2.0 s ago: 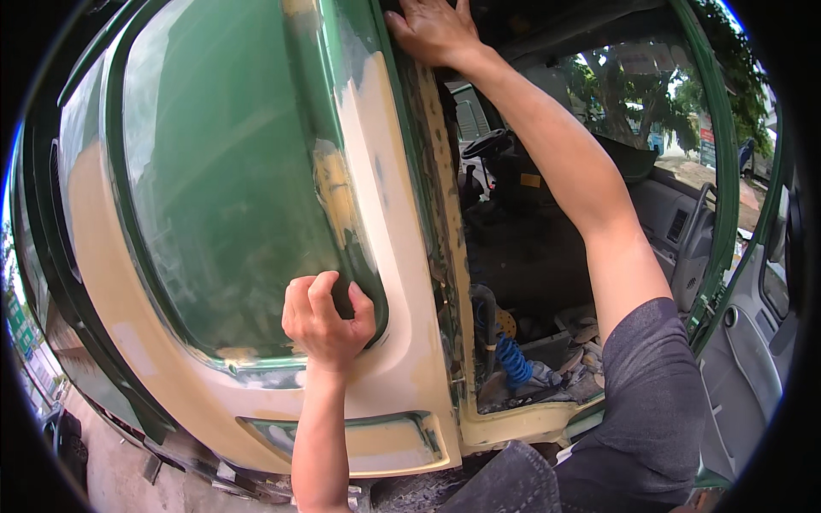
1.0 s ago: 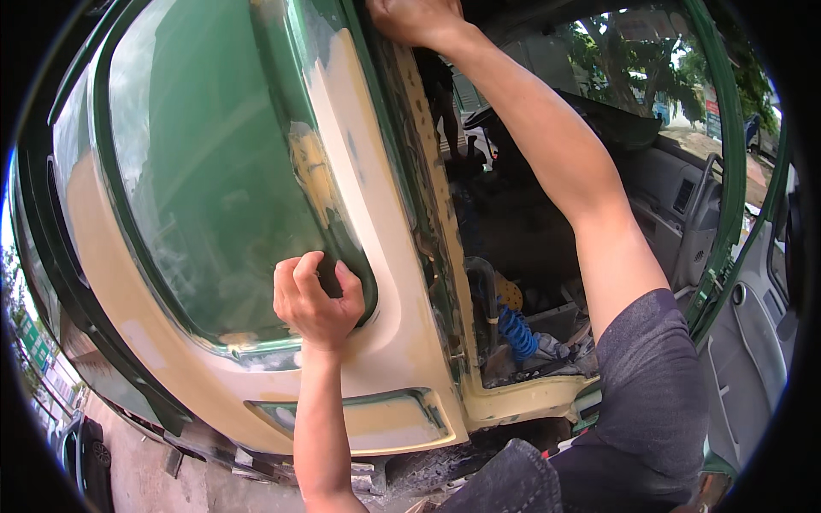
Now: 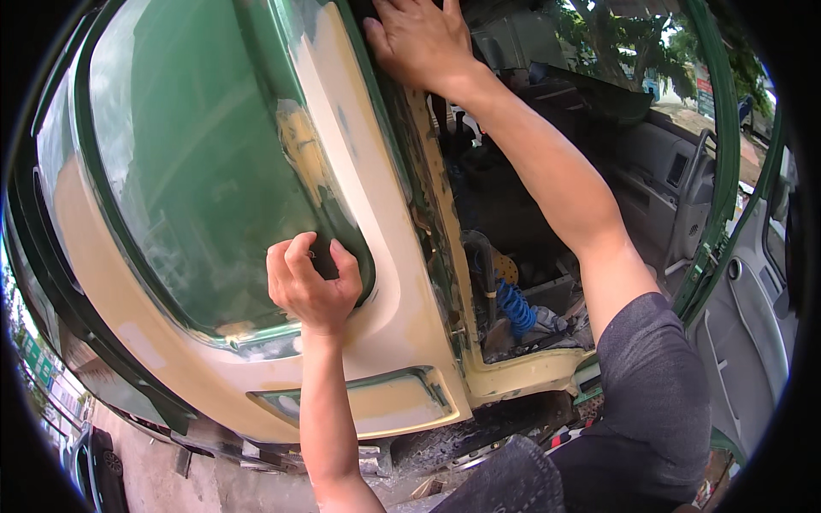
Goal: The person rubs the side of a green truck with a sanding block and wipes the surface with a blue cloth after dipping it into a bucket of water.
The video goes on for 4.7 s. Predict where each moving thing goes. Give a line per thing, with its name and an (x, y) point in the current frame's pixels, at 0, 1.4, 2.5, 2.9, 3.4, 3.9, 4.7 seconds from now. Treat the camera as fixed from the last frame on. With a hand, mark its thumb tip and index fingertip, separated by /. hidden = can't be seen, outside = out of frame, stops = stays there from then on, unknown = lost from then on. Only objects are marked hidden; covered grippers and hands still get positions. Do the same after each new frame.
dark sanding block: hidden hidden (419, 176) (426, 195) (432, 215) (434, 226) (444, 252)
left hand: (328, 241)/(312, 234) (325, 241)/(308, 236) (320, 237)/(303, 235) (319, 233)/(301, 233) (322, 226)/(301, 225) (318, 228)/(298, 228) (312, 228)/(289, 231)
right hand: (369, 36)/(373, 3) (395, 107)/(391, 63) (427, 205)/(423, 163) (412, 183)/(410, 142) (441, 237)/(438, 201) (440, 249)/(436, 214) (429, 240)/(422, 203)

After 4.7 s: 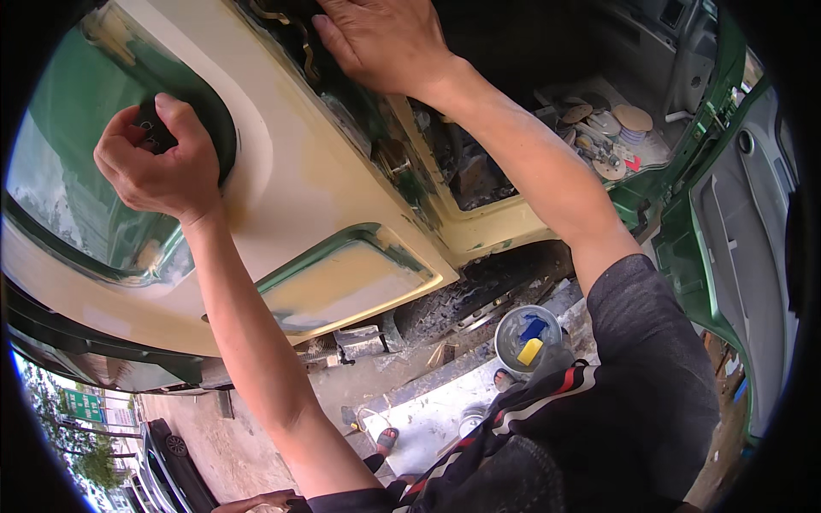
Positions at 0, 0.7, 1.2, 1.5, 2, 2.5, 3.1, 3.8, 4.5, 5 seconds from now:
dark sanding block: (364, 69) (384, 94) (425, 144) (521, 302) (534, 326) (532, 326) (528, 326) (527, 335) (510, 326) (531, 285)
blue cloth: (534, 330) (534, 330) (534, 330) (534, 330) (534, 330) (547, 307) (526, 336) (522, 338) (525, 338) (499, 330)
left hand: (169, 98)/(145, 114) (169, 93)/(144, 110) (171, 93)/(146, 111) (227, 264)/(181, 265) (556, 446)/(551, 447) (582, 452)/(582, 453) (522, 368)/(521, 367) (519, 339)/(517, 328) (527, 334)/(518, 325) (511, 325)/(498, 317)
right hand: (340, 59)/(321, 19) (397, 119)/(378, 79) (454, 177)/(442, 140) (540, 313)/(528, 292) (545, 327)/(533, 327) (534, 337)/(534, 331) (545, 327)/(534, 332) (545, 333)/(529, 342) (526, 330)/(511, 328) (528, 279)/(522, 269)

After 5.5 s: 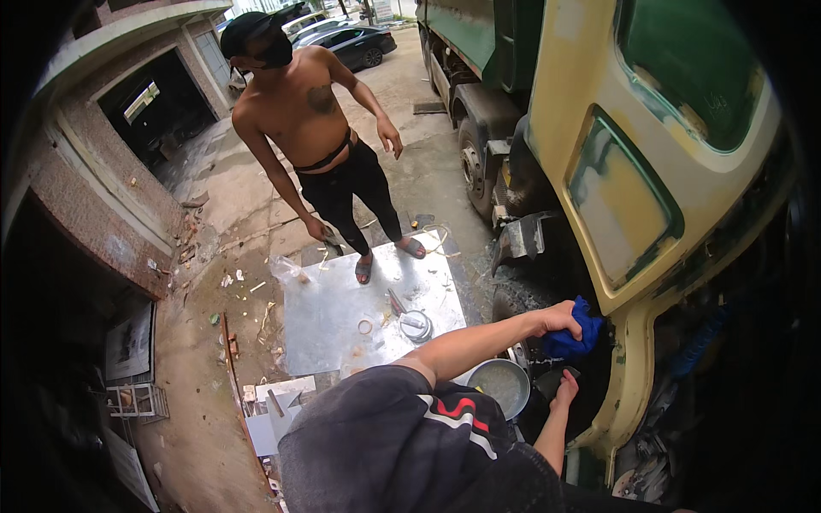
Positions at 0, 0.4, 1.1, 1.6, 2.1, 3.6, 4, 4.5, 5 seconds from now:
dark sanding block: (555, 382) (564, 366) (580, 328) (547, 441) hidden (540, 451) (667, 327) (712, 269) (734, 266)
blue cloth: (575, 330) (576, 328) (558, 316) (715, 149) hidden (677, 287) (681, 260) (684, 246) (681, 253)
left hand: (574, 340)/(588, 315) (575, 340)/(592, 324) (559, 326)/(573, 315) (714, 172)/(730, 150) unknown
right hand: (562, 377)/(564, 369) (580, 337)/(577, 327) (569, 337)/(574, 333) (541, 447)/(558, 438) (495, 486)/(504, 491) (551, 450)/(558, 453) (683, 320)/(690, 320) (716, 261)/(720, 276) (733, 247)/(734, 270)

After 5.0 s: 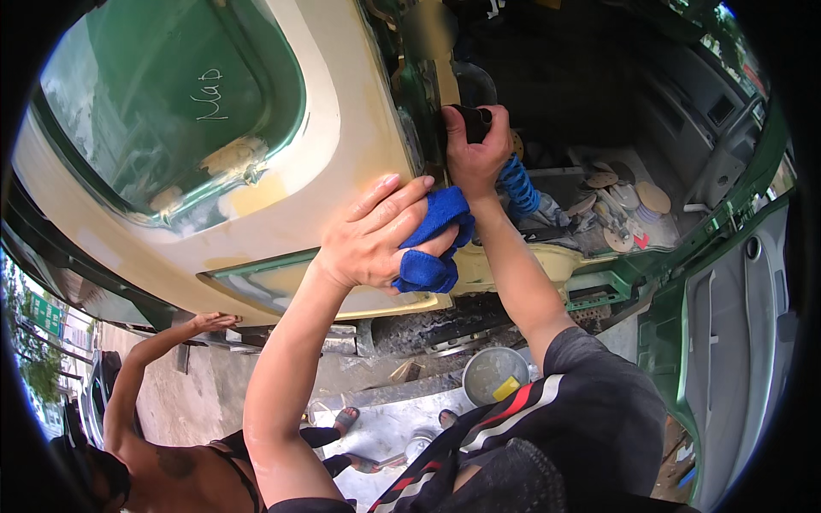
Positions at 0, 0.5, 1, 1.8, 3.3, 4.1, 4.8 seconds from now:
dark sanding block: (471, 123) (480, 158) (471, 86) (465, 25) (471, 173) (470, 175) (479, 191)
left hand: (429, 252)/(450, 228) (436, 247)/(455, 227) (431, 241)/(451, 228) (433, 250)/(456, 224) (416, 232)/(442, 228) (422, 238)/(442, 231) (429, 239)/(449, 226)
right hand: (446, 117)/(473, 123) (451, 138)/(484, 137) (439, 103)/(483, 99) (431, 42)/(487, 39) (439, 160)/(480, 150) (442, 167)/(479, 159) (449, 171)/(482, 163)

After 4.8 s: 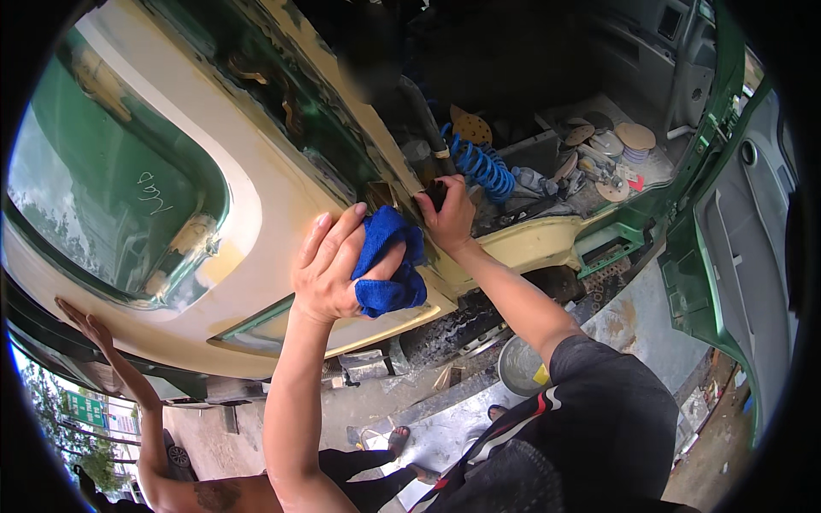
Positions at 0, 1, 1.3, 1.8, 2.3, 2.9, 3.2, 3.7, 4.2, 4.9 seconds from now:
dark sanding block: (436, 194) (430, 198) (429, 192) (369, 92) (353, 88) (398, 158) (399, 157) (403, 169) (414, 190) (422, 181)
blue cloth: (390, 262) (381, 266) (384, 263) (386, 260) (331, 181) (293, 125) (261, 106) (380, 202) (389, 246) (401, 247)
left hand: (386, 262)/(401, 244) (381, 264)/(393, 245) (381, 260)/(395, 244) (385, 269)/(395, 246) (331, 206)/(335, 161) (280, 44)/(268, 27) (315, 87)/(309, 80) (393, 228)/(391, 222) (380, 297)/(389, 264) (398, 296)/(393, 263)
right hand: (400, 184)/(430, 165) (397, 187)/(430, 169) (388, 174)/(422, 154) (340, 111)/(382, 88) (330, 104)/(372, 81) (373, 165)/(405, 138) (372, 170)/(404, 140) (377, 176)/(406, 151) (399, 191)/(418, 173) (397, 179)/(426, 165)

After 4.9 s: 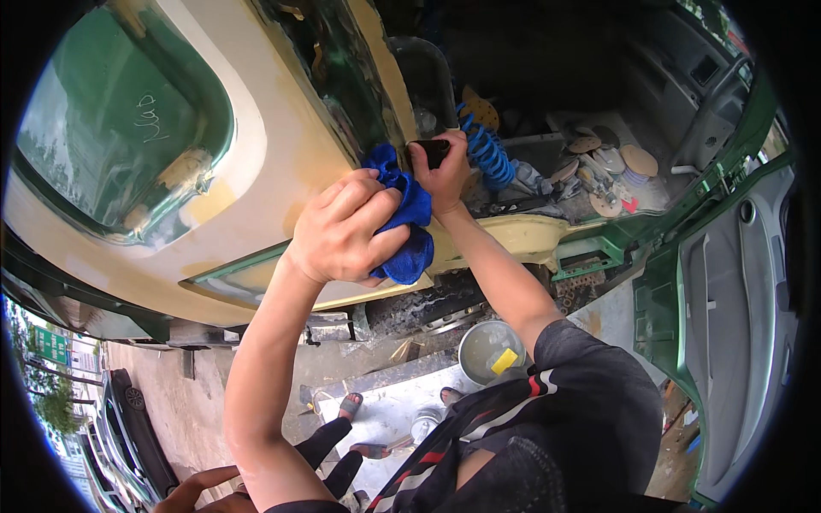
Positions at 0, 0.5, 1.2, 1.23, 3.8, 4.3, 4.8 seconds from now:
dark sanding block: (430, 153) (410, 111) (431, 186) (431, 188) (535, 310) (530, 318) (531, 325)
blue cloth: (400, 214) (397, 214) (398, 209) (399, 211) (517, 309) (514, 315) (512, 320)
right hand: (406, 145)/(437, 137) (391, 114)/(423, 105) (421, 181)/(443, 172) (421, 184)/(444, 175) (526, 294)/(518, 298) (523, 301)/(515, 306) (524, 308)/(519, 315)

